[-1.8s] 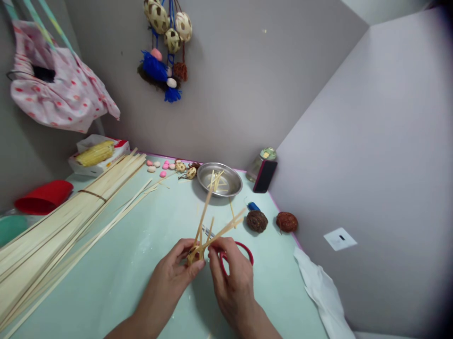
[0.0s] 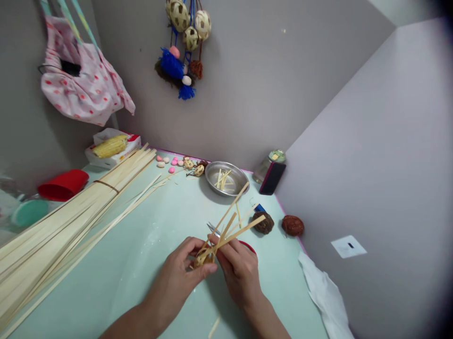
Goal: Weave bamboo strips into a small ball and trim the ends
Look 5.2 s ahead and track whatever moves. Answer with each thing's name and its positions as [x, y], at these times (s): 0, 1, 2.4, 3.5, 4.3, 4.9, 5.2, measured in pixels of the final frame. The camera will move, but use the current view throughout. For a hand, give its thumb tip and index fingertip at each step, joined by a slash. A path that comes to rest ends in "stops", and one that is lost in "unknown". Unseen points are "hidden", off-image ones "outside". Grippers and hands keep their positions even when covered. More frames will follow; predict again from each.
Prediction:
left hand: [214, 264]/[211, 254] [217, 273]/[212, 262] [217, 269]/[218, 245] [215, 263]/[205, 247] [215, 266]/[210, 251] [217, 271]/[210, 253] [214, 267]/[207, 253]
right hand: [218, 247]/[208, 242] [221, 255]/[215, 256] [222, 252]/[214, 251] [221, 254]/[215, 255] stops

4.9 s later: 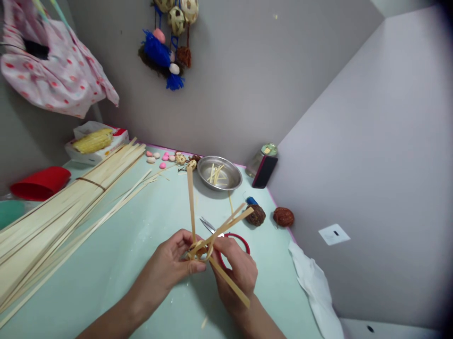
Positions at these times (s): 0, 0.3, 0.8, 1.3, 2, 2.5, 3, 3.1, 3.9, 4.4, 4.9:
left hand: [208, 264]/[201, 247] [205, 260]/[198, 247] [207, 259]/[208, 238] [206, 261]/[208, 238] [205, 261]/[198, 241] [206, 261]/[200, 241] [206, 265]/[198, 246] [206, 265]/[199, 246] [207, 266]/[201, 248] [205, 266]/[200, 250] [206, 267]/[201, 252]
right hand: [213, 249]/[207, 247] [211, 247]/[205, 249] [215, 240]/[208, 243] [213, 239]/[208, 243] [215, 241]/[210, 245] [218, 244]/[211, 247] [215, 245]/[210, 250] [215, 244]/[211, 249] [212, 244]/[206, 247] stops

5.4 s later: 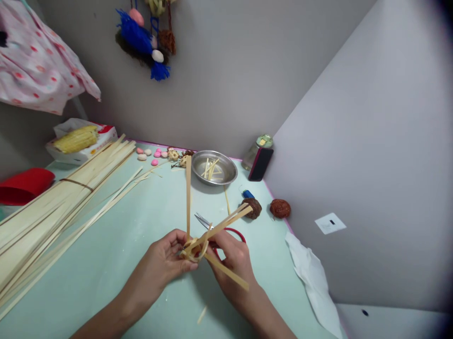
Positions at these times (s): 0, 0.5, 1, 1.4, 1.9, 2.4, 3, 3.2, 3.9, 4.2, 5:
woven bamboo ball with loose strip ends: [195, 250] [195, 251] [195, 253] [196, 251] [196, 248] [197, 251] [197, 254] [196, 250] [194, 249] [196, 252] [193, 241]
left hand: [199, 263]/[193, 248] [202, 265]/[195, 250] [203, 264]/[196, 251] [200, 263]/[193, 249] [201, 260]/[192, 244] [201, 265]/[193, 249] [200, 267]/[195, 248] [199, 265]/[189, 247] [200, 263]/[193, 242] [201, 266]/[196, 250] [199, 255]/[198, 237]

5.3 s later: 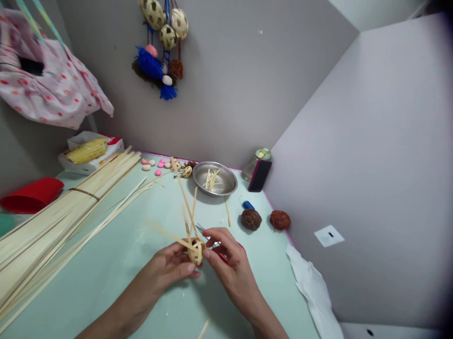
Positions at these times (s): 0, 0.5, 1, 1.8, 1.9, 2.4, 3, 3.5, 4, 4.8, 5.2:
woven bamboo ball with loose strip ends: [195, 251] [193, 260] [193, 255] [195, 250] [196, 249] [196, 252] [195, 256] [188, 249] [173, 238] [185, 255] [187, 252]
red-handled scissors: [216, 246] [216, 246] [216, 246] [216, 246] [216, 246] [216, 246] [216, 246] [216, 246] [218, 248] [222, 263] [228, 257]
left hand: [198, 261]/[204, 241] [195, 248]/[195, 245] [197, 251]/[198, 250] [192, 249]/[200, 247] [192, 250]/[195, 246] [194, 251]/[192, 252] [197, 261]/[193, 253] [189, 242]/[190, 231] [180, 241]/[180, 221] [193, 251]/[200, 247] [195, 251]/[196, 240]
right hand: [205, 249]/[201, 238] [201, 255]/[198, 246] [199, 255]/[196, 257] [200, 253]/[211, 258] [200, 255]/[209, 259] [202, 256]/[206, 259] [196, 261]/[203, 260] [196, 271]/[199, 280] [232, 256]/[220, 250] [215, 284]/[205, 245] [221, 253]/[217, 251]

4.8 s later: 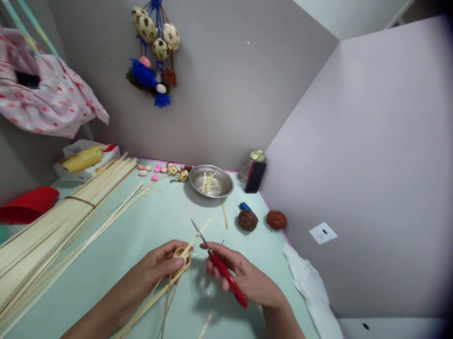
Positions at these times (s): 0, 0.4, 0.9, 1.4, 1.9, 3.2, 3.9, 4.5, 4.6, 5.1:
woven bamboo ball with loose strip ends: [182, 258] [184, 255] [187, 256] [188, 249] [189, 249] [190, 257] [198, 265] [199, 263] [198, 262] [190, 251]
left hand: [190, 253]/[196, 249] [191, 253]/[194, 243] [196, 263]/[195, 242] [191, 259]/[193, 232] [192, 259]/[192, 232] [196, 264]/[195, 245] [200, 264]/[203, 252] [196, 270]/[202, 247] [197, 270]/[201, 246] [190, 256]/[192, 239]
right hand: [212, 285]/[202, 248] [218, 254]/[215, 253] [203, 258]/[199, 254] [197, 267]/[199, 278] [187, 276]/[192, 288] [196, 245]/[197, 247] [205, 236]/[204, 240] [206, 239]/[205, 243] [205, 240]/[205, 243] [202, 250]/[207, 262]

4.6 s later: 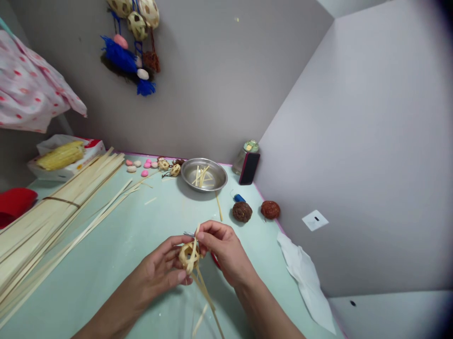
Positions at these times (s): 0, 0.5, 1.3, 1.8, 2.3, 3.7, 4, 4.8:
woven bamboo ball with loose strip ends: [189, 257] [180, 246] [180, 251] [181, 252] [182, 251] [184, 254] [190, 259] [195, 267]
left hand: [187, 265]/[193, 241] [180, 251]/[182, 234] [177, 253]/[178, 238] [177, 255]/[179, 238] [179, 254]/[177, 238] [186, 257]/[183, 244] [188, 256]/[195, 246] [194, 260]/[201, 255]
right hand: [196, 234]/[196, 238] [191, 245]/[197, 256] [190, 260]/[192, 265] [188, 262]/[190, 266] [196, 244]/[194, 253] [191, 251]/[195, 259] [197, 237]/[193, 244] [192, 238]/[195, 244]

